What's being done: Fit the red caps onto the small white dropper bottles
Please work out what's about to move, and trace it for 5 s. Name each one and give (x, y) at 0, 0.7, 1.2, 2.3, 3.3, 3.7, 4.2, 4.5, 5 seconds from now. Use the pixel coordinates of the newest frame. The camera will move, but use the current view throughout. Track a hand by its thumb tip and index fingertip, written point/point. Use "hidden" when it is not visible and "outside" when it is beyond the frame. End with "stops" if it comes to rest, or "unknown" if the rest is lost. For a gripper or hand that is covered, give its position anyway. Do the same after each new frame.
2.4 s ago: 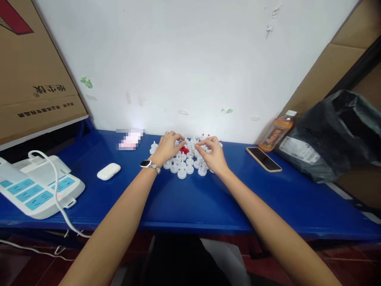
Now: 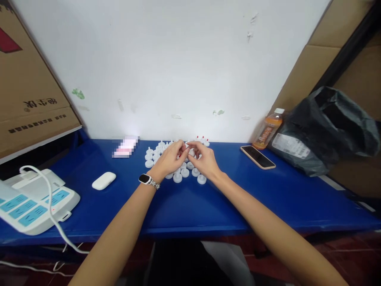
white dropper nozzle: (188, 148) (181, 153) (181, 150) (184, 158) hidden hidden hidden hidden hidden
white dropper nozzle: hidden hidden hidden hidden hidden (210, 143) (204, 140) (191, 147) (186, 145)
small red cap: (189, 145) (185, 149) (182, 153) hidden hidden hidden hidden hidden hidden
small red cap: hidden hidden hidden hidden hidden (208, 140) (204, 137) (193, 146) (188, 145)
left hand: (189, 151)/(185, 153) (184, 146)/(181, 154) (182, 139)/(178, 152) (189, 160)/(187, 160) (185, 158)/(184, 159) (192, 151)/(190, 155) (197, 146)/(195, 148) (192, 147)/(188, 153) (188, 141)/(183, 151)
right hand: (189, 154)/(186, 145) (184, 157)/(184, 150) (184, 155)/(183, 149) (193, 153)/(192, 154) (194, 154)/(193, 146) (207, 142)/(209, 140) (202, 142)/(201, 141) (193, 151)/(190, 149) (189, 150)/(187, 149)

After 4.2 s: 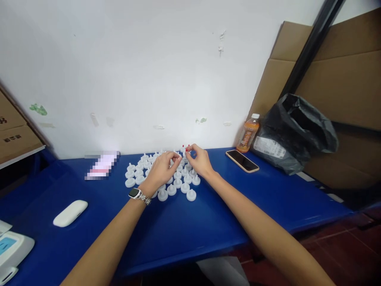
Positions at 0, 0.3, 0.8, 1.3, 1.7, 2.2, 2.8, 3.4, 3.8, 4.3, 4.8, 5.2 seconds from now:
white dropper nozzle: (188, 151) (174, 161) (168, 160) (171, 159) (171, 159) (161, 163) hidden hidden hidden hidden hidden hidden
white dropper nozzle: (188, 152) (188, 152) (188, 152) (188, 152) (188, 152) (188, 152) (188, 152) (188, 152) (188, 152) (188, 149) (176, 160) (175, 165)
small red cap: (188, 148) (175, 160) (170, 159) hidden hidden hidden (178, 172) (185, 172) hidden hidden hidden hidden
small red cap: (189, 145) (189, 145) (189, 145) (189, 145) (189, 145) (189, 145) (189, 145) (189, 145) (189, 145) (189, 145) (175, 156) (178, 161)
left hand: (181, 159)/(180, 161) (174, 161)/(172, 168) (170, 155)/(166, 167) (173, 159)/(170, 168) (171, 153)/(168, 166) (164, 162)/(163, 163) (179, 173)/(177, 172) (173, 171)/(172, 173) (173, 169)/(172, 167) (176, 168)/(175, 165) (178, 169)/(176, 158) (178, 169)/(180, 161)
right hand: (187, 153)/(185, 153) (176, 165)/(173, 163) (171, 165)/(170, 164) (176, 161)/(174, 164) (176, 160)/(175, 161) (175, 165)/(175, 165) (180, 173)/(181, 175) (184, 175)/(182, 177) (182, 163)/(181, 161) (188, 148)/(187, 147) (176, 157)/(178, 159) (179, 160)/(181, 169)

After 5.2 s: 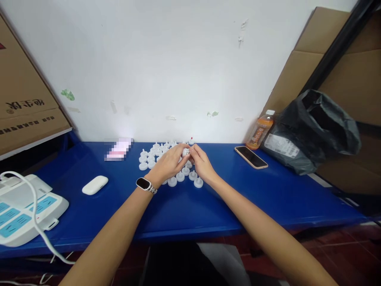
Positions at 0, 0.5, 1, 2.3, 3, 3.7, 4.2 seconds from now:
white dropper nozzle: (186, 152) (162, 141) (172, 150) hidden hidden hidden hidden
white dropper nozzle: (191, 142) (191, 142) (191, 142) (191, 142) (190, 140) (184, 150) (155, 137)
small red cap: (192, 137) (192, 137) (192, 137) (192, 137) (190, 137) (188, 147) hidden
left hand: (189, 156)/(191, 149) (169, 141)/(170, 141) (177, 153)/(176, 147) (185, 156)/(183, 158) (184, 156)/(184, 159) (187, 153)/(188, 148) (160, 136)/(162, 137)
right hand: (191, 147)/(192, 156) (196, 144)/(198, 155) (177, 144)/(177, 148) (190, 160)/(190, 161) (191, 138)/(190, 139) (189, 145)/(189, 155) (204, 139)/(204, 152)

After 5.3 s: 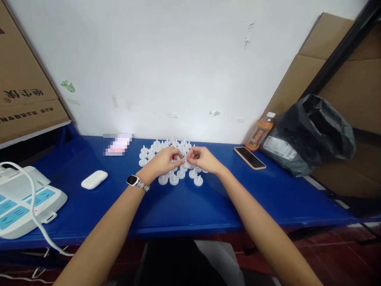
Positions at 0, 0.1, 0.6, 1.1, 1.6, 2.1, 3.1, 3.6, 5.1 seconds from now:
left hand: (185, 161)/(182, 160) (187, 164)/(184, 163) (187, 164)/(185, 166) (181, 160)/(180, 161) (182, 168)/(181, 153) (173, 178)/(161, 152) (170, 150)/(169, 154) (166, 155)/(166, 159) (165, 157)/(167, 157)
right hand: (189, 161)/(189, 160) (190, 164)/(190, 162) (193, 159)/(195, 158) (189, 166)/(187, 166) (185, 171)/(187, 154) (179, 175)/(184, 154) (186, 161)/(184, 157) (175, 169)/(174, 167) (173, 152)/(173, 155)

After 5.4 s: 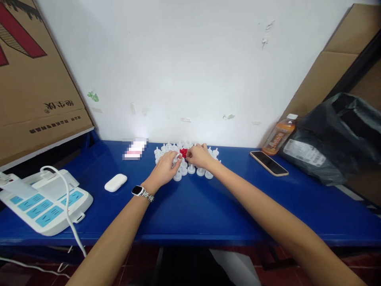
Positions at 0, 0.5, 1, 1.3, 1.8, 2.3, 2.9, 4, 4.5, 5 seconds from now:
white dropper nozzle: (177, 157) (177, 158) (175, 158) (175, 157) (184, 157) (185, 157) (187, 157) (165, 141) stops
small red cap: hidden hidden (184, 154) (184, 153) (186, 151) (191, 152) (190, 152) hidden (165, 139) (165, 139)
left hand: (181, 160)/(181, 160) (181, 160)/(181, 161) (179, 159)/(179, 159) (179, 158)/(179, 159) (189, 161)/(187, 157) (190, 159)/(187, 149) (187, 158)/(188, 153) (168, 156)/(167, 158) (168, 157)/(168, 158) (177, 155)/(176, 148)
right hand: (188, 157)/(189, 160) (185, 156)/(187, 161) (185, 157)/(185, 158) (185, 155)/(186, 157) (186, 151)/(188, 152) (194, 146)/(188, 156) (193, 149)/(191, 154) (166, 139)/(164, 138) (169, 144)/(169, 143) (175, 147)/(176, 152)

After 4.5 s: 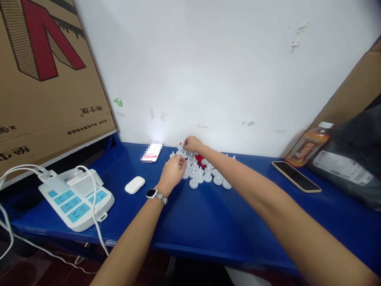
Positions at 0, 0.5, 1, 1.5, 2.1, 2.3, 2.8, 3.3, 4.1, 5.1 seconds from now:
white dropper nozzle: hidden (191, 157) (198, 161) (198, 163) (198, 163) (198, 163) (200, 162) (202, 165) (204, 164) (186, 148)
small red cap: hidden hidden hidden hidden (205, 163) (205, 162) (207, 158) (206, 161) (206, 160) (186, 143)
left hand: (186, 162)/(186, 163) (197, 161)/(195, 153) (203, 167)/(201, 160) (202, 167)/(200, 163) (203, 166)/(201, 164) (202, 167)/(200, 164) (205, 168)/(204, 164) (207, 169)/(206, 165) (208, 169)/(208, 162) (185, 162)/(185, 161)
right hand: (186, 148)/(185, 147) (195, 153)/(196, 158) (205, 163)/(206, 164) (205, 165)/(206, 168) (204, 165)/(205, 167) (206, 164)/(206, 166) (209, 156)/(208, 159) (208, 158)/(207, 162) (207, 159)/(209, 164) (188, 143)/(186, 143)

